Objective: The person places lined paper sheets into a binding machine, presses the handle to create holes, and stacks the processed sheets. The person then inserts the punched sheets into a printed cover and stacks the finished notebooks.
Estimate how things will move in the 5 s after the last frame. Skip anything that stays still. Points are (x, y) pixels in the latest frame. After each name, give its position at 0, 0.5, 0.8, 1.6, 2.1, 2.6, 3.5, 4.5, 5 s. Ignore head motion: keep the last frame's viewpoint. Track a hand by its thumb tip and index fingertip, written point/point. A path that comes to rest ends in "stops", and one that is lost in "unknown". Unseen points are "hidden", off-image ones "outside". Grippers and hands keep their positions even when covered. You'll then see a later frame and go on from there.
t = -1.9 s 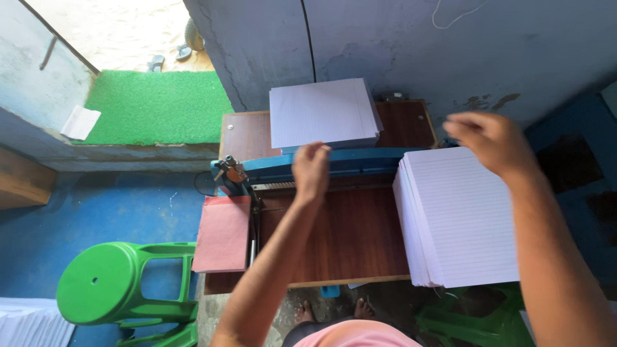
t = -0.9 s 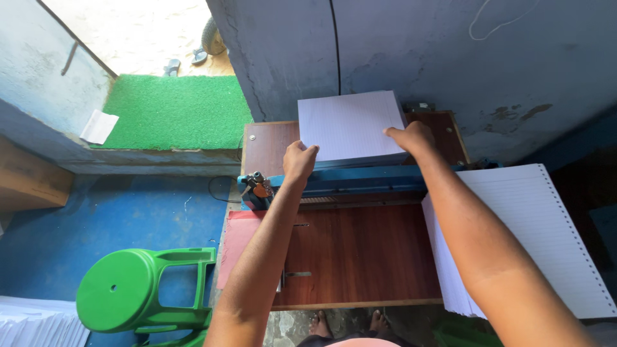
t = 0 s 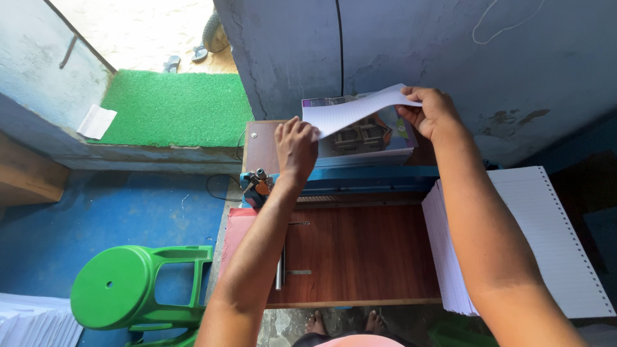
bunch of lined sheets with printed cover: (357, 111) (353, 135) (344, 166) (353, 246) (354, 243) (354, 241) (353, 238) stops
left hand: (316, 135)/(317, 125) (302, 136)/(291, 133) (291, 167)/(286, 159) (309, 247)/(306, 241) (313, 247)/(302, 230) (307, 244)/(301, 228) (302, 243)/(301, 228) (301, 239)/(302, 232) (301, 237)/(302, 229)
right hand: (411, 93)/(401, 91) (446, 93)/(416, 114) (446, 152)/(405, 148) (405, 245)/(402, 241) (402, 247)/(409, 222) (407, 241)/(401, 229) (409, 236)/(400, 229) (403, 231)/(400, 225) (406, 226)/(399, 221)

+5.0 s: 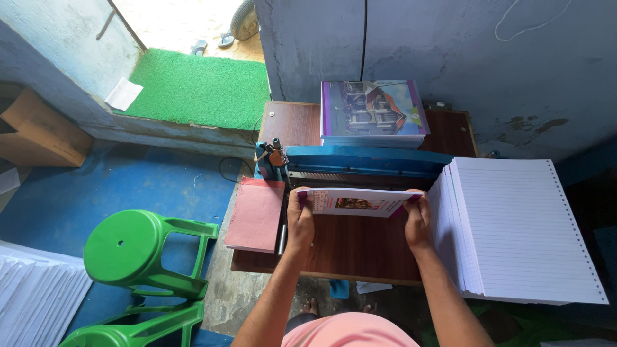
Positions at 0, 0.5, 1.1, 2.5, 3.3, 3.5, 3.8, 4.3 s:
bunch of lined sheets with printed cover: (358, 201) (357, 202) (357, 202) (351, 219) (340, 210) stops
left hand: (309, 198)/(311, 191) (309, 196)/(312, 194) (305, 202)/(310, 196) (300, 240)/(313, 228) (324, 247)/(318, 226) (337, 243)/(336, 244) (329, 228)/(331, 231) (327, 226)/(324, 230)
right hand: (410, 199)/(403, 194) (416, 202)/(415, 198) (426, 205)/(414, 199) (399, 243)/(400, 237) (388, 226)/(388, 221) (386, 226)/(386, 221) (386, 224)/(385, 220) (373, 202)/(376, 198)

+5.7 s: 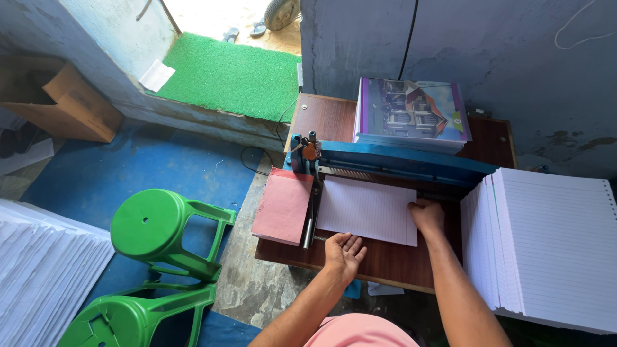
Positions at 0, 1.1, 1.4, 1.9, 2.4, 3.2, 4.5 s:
left hand: (347, 232)/(352, 230) (347, 232)/(351, 233) (346, 232)/(351, 233) (346, 231)/(352, 231) (350, 227)/(352, 233) (349, 228)/(352, 230) (362, 229)/(360, 231)
right hand: (406, 202)/(408, 206) (415, 201)/(411, 199) (416, 201)/(411, 196) (417, 202)/(412, 196) (418, 201)/(412, 196) (418, 197)/(413, 194) (421, 201)/(419, 199)

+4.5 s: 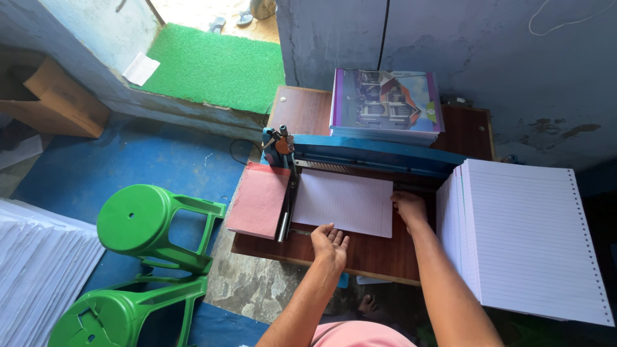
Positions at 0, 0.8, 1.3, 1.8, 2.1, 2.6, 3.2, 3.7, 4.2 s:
right hand: (389, 193)/(389, 191) (384, 200)/(386, 207) (382, 197)/(387, 203) (381, 196)/(385, 203) (385, 200)/(389, 207) (402, 200)/(399, 216) (404, 199)/(399, 208) (401, 222)/(400, 224) (391, 215)/(385, 223)

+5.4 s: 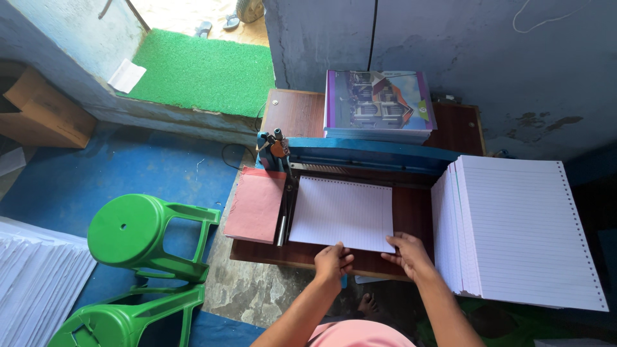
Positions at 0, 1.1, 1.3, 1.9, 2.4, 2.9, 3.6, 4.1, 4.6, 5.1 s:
bunch of lined sheets with printed cover: (342, 214) (366, 194) (369, 183) (401, 173) (540, 222) (561, 230) (545, 228) (546, 228) stops
left hand: (340, 243)/(345, 246) (337, 212)/(346, 195) (331, 193)/(336, 182) (354, 178)/(357, 170) (497, 211)/(493, 207) (517, 214)/(501, 205) (502, 214)/(478, 185) (507, 216)/(481, 187) (529, 203)/(486, 176) (527, 194)/(477, 179)
right hand: (388, 236)/(385, 236) (405, 211)/(398, 203) (414, 208)/(411, 191) (472, 204)/(467, 188) (609, 237)/(609, 224) (615, 250)/(616, 240) (590, 246)/(601, 233) (588, 246)/(601, 235) outside/(572, 214) outside/(573, 215)

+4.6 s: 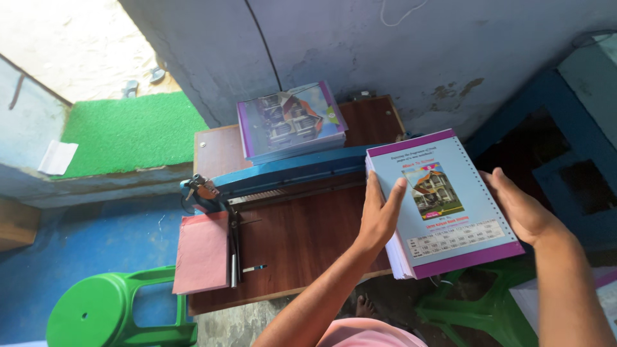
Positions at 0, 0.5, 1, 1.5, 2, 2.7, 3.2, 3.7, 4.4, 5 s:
bunch of lined sheets with printed cover: (440, 200) (446, 197) (446, 199) (447, 198) (450, 199) (464, 197) (473, 203) (478, 203) (498, 130) (498, 130)
left hand: (404, 185)/(377, 167) (403, 176)/(375, 171) (409, 175)/(375, 167) (385, 145)/(366, 137) (399, 151)/(362, 132) (461, 199)/(460, 188) (456, 204)/(457, 201) (455, 204)/(465, 172) (469, 165)/(474, 147) (458, 156)/(462, 150)
right hand: (498, 172)/(463, 177) (499, 170)/(462, 177) (488, 175)/(468, 182) (563, 203)/(503, 200) (553, 200)/(496, 203) (495, 198)/(491, 201) (492, 203)/(491, 203) (493, 200)/(496, 203) outside outside

